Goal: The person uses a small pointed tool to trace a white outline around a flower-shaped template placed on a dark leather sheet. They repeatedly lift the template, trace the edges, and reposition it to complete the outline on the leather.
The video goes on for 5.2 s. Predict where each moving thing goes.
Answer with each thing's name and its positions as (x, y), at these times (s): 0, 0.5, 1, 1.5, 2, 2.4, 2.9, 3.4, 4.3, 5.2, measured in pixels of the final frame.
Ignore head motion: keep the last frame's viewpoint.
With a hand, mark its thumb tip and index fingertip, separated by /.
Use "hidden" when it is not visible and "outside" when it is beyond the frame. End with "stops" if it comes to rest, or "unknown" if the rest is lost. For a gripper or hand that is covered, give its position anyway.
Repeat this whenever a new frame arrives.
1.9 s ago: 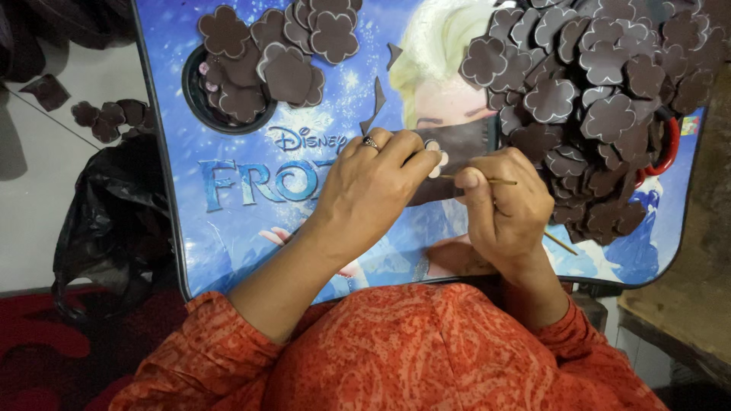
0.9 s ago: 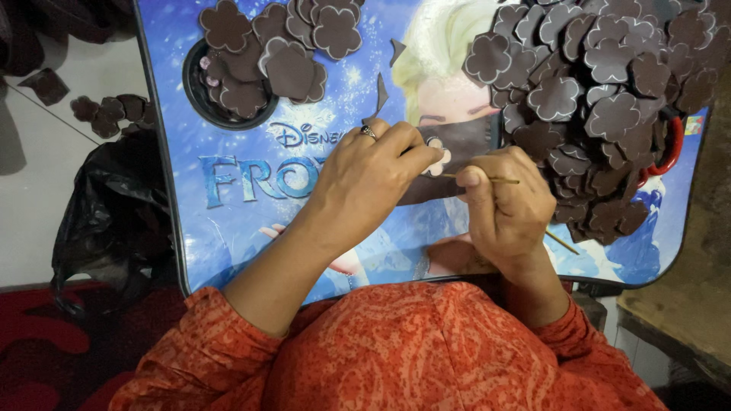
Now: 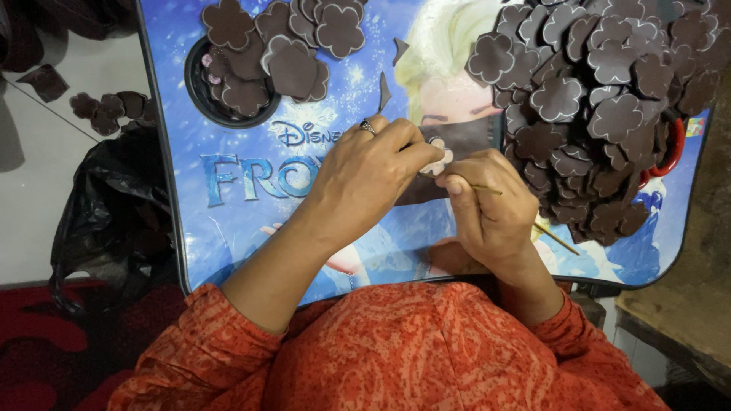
pink flower template: (437, 158) (438, 158) (433, 157) (414, 138) (407, 120) (410, 123) (411, 118) (415, 107) (420, 96) (436, 135)
thin gold tracing tool: (474, 186) (474, 186) (517, 166) (530, 167) (488, 153) (449, 147) (450, 140) (460, 134) hidden (447, 139)
small brown leather piece: hidden hidden (433, 160) (433, 160) (433, 160) (426, 155) (432, 157) (436, 154) (453, 82) (442, 38)
left hand: (418, 165)/(438, 151) (416, 164)/(435, 152) (420, 158)/(433, 118) (419, 144)/(410, 128) (399, 118)/(392, 102) (403, 122)/(400, 106) (403, 116)/(400, 101) (406, 105)/(402, 89) (413, 92)/(412, 78) (425, 145)/(425, 131)
right hand: (450, 171)/(449, 174) (450, 173)/(449, 176) (522, 156)/(503, 155) (544, 154)/(516, 160) (487, 147)/(477, 134) (421, 168)/(439, 136) (444, 150)/(445, 123) (441, 159)/(448, 125) (472, 77)/(475, 61) (436, 152)/(441, 131)

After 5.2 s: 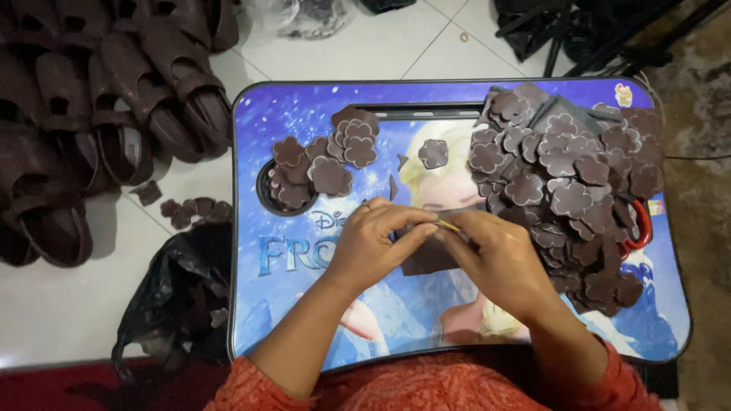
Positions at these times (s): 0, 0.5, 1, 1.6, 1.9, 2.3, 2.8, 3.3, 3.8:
pink flower template: (441, 225) (450, 240) (482, 222) (464, 226) (450, 240) (440, 243) stops
thin gold tracing tool: (450, 227) (466, 244) (515, 243) (509, 225) (495, 231) (480, 237) (467, 244) (494, 243) (471, 250)
small brown leather piece: (360, 152) (362, 145) (393, 184) (436, 236) (432, 240) stops
left hand: (431, 232)/(430, 221) (363, 155)/(353, 128) (439, 247)/(437, 240) (425, 258)/(425, 223) (427, 264)/(423, 233) (422, 261)/(423, 234) (417, 253)/(422, 233) (425, 257)/(421, 238) (415, 248)/(421, 235)
right hand: (441, 238)/(444, 221) (465, 250)/(467, 234) (495, 228)/(495, 216) (480, 227)/(478, 217) (467, 239)/(463, 226) (452, 240)/(452, 227) (448, 244)/(456, 236) (469, 241)/(473, 230) (445, 266)/(454, 234)

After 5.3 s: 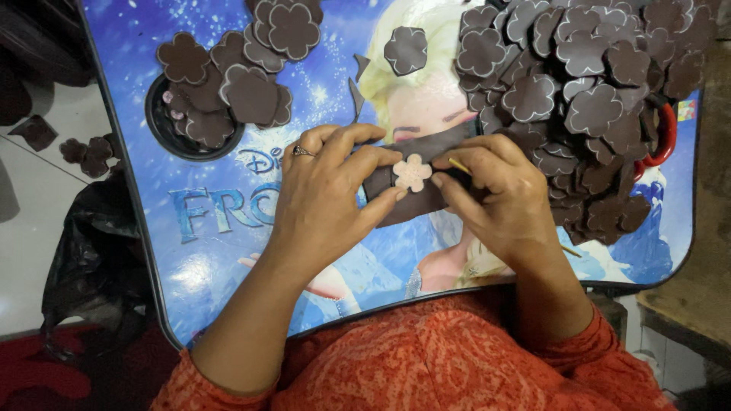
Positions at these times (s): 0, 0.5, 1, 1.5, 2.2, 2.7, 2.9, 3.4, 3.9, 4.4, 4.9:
pink flower template: (412, 172) (411, 171) (412, 172) (411, 173) (411, 172) (421, 167) (422, 165) stops
thin gold tracing tool: (460, 166) (455, 169) (455, 169) (454, 169) (511, 183) (464, 189) (461, 186) (455, 193) (454, 182) (480, 168) (474, 170)
left hand: (398, 193)/(394, 163) (399, 194)/(395, 162) (397, 195)/(395, 162) (398, 195)/(396, 163) (394, 218)/(412, 170) (409, 228)/(418, 174) (414, 230)/(421, 174) (413, 232)/(418, 197) (419, 228)/(421, 174) stops
right hand: (439, 180)/(443, 159) (435, 179)/(440, 158) (436, 181)/(438, 161) (435, 180)/(439, 162) (517, 167)/(481, 155) (445, 179)/(440, 182) (442, 174)/(439, 174) (434, 185)/(433, 183) (442, 170)/(439, 172) (472, 156)/(462, 159) (455, 157)/(453, 160)

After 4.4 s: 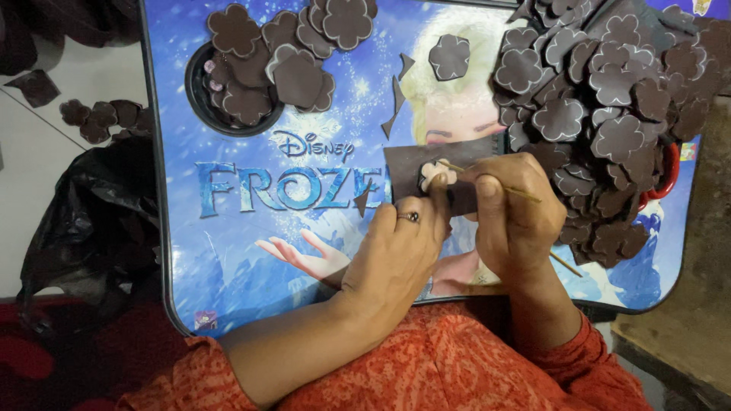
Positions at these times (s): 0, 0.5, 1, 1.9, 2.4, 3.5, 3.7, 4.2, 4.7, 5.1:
thin gold tracing tool: (493, 183) (489, 184) (483, 178) (492, 184) (496, 190) (493, 196) (490, 195) (492, 194) (484, 199) (480, 203)
left hand: (418, 234)/(429, 184) (423, 235)/(430, 185) (423, 233)/(432, 181) (418, 221)/(438, 169) (415, 211)/(439, 170) (417, 206)/(438, 168) (415, 205)/(438, 168) (427, 191)/(441, 175) stops
right hand: (487, 170)/(477, 173) (472, 169)/(470, 172) (474, 166)/(473, 169) (483, 168)/(483, 176) (488, 173)/(485, 184) (480, 178)/(482, 187) (475, 181)/(479, 189) (484, 179)/(484, 188) (467, 185)/(476, 196) (464, 189)/(470, 197)

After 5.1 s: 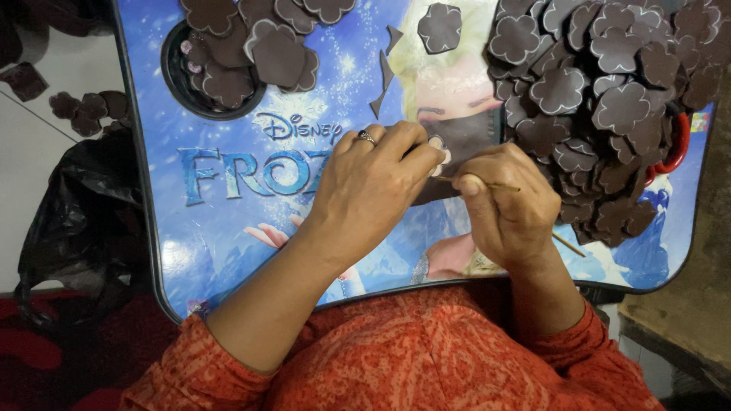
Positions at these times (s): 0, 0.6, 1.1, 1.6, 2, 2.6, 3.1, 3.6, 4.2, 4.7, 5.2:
pink flower template: (437, 155) (436, 155) (437, 155) (437, 155) (437, 156) (437, 154) (437, 155) (437, 154) (426, 153) (397, 115) (402, 128)
thin gold tracing tool: (479, 184) (477, 185) (476, 188) (478, 194) (479, 192) (475, 187) (477, 187) (472, 187) (555, 168) (487, 148) (451, 155)
left hand: (427, 170)/(432, 156) (413, 163)/(433, 151) (413, 163)/(434, 149) (411, 164)/(435, 150) (412, 164)/(434, 151) (415, 163)/(435, 152) (413, 162)/(436, 150) (412, 162)/(435, 150) (424, 175)/(424, 134) (387, 107)/(381, 102) (395, 121)/(392, 109)
right hand: (462, 170)/(468, 179) (462, 171)/(460, 173) (447, 174)/(448, 172) (443, 178)/(447, 174) (448, 177)/(451, 176) (452, 171)/(457, 171) (456, 172)/(459, 173) (452, 172)/(455, 173) (556, 163)/(526, 166) (479, 147)/(471, 136) (424, 170)/(443, 134)

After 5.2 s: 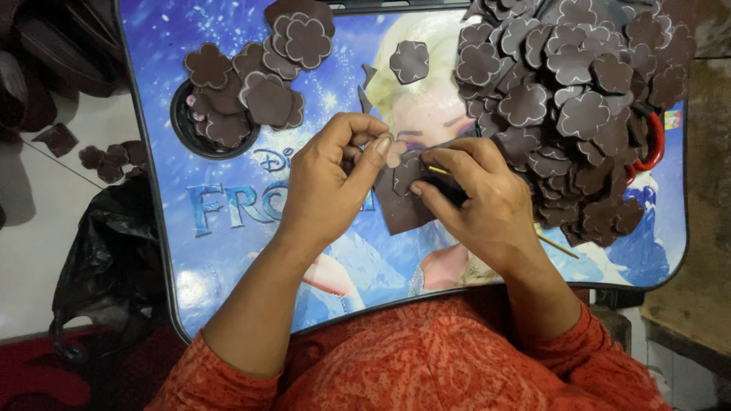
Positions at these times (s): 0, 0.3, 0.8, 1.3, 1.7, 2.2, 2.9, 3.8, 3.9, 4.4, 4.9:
pink flower template: (392, 151) (389, 147) (393, 145) (397, 138) hidden hidden (470, 119) (429, 178) (427, 177) stops
thin gold tracing tool: (440, 171) (433, 170) (506, 96) (410, 124) (381, 192) (369, 198) (518, 109) (466, 155) (460, 154) (456, 155) (450, 155)
small brown leather piece: (409, 175) (408, 175) (457, 113) (409, 59) stops
small brown leather piece: (307, 41) (307, 41) (307, 41) (307, 41) (307, 41) (292, 27) (422, 173) (421, 183) stops
left hand: (384, 144)/(381, 134) (383, 140)/(380, 130) (387, 138)/(385, 126) (388, 133)/(386, 125) (343, 81)/(327, 49) (305, 44)/(301, 40) (398, 160)/(399, 130) (415, 206)/(405, 165) (414, 205)/(405, 165) (407, 203)/(407, 166) (411, 184)/(404, 167)
right hand: (416, 187)/(431, 153) (414, 191)/(424, 156) (470, 122)/(482, 91) (397, 143)/(406, 126) (394, 186)/(405, 177) (383, 192)/(382, 177) (485, 133)/(489, 115) (441, 175)/(434, 157) (440, 177)/(437, 159) (434, 179)/(433, 160) (433, 177)/(433, 156)

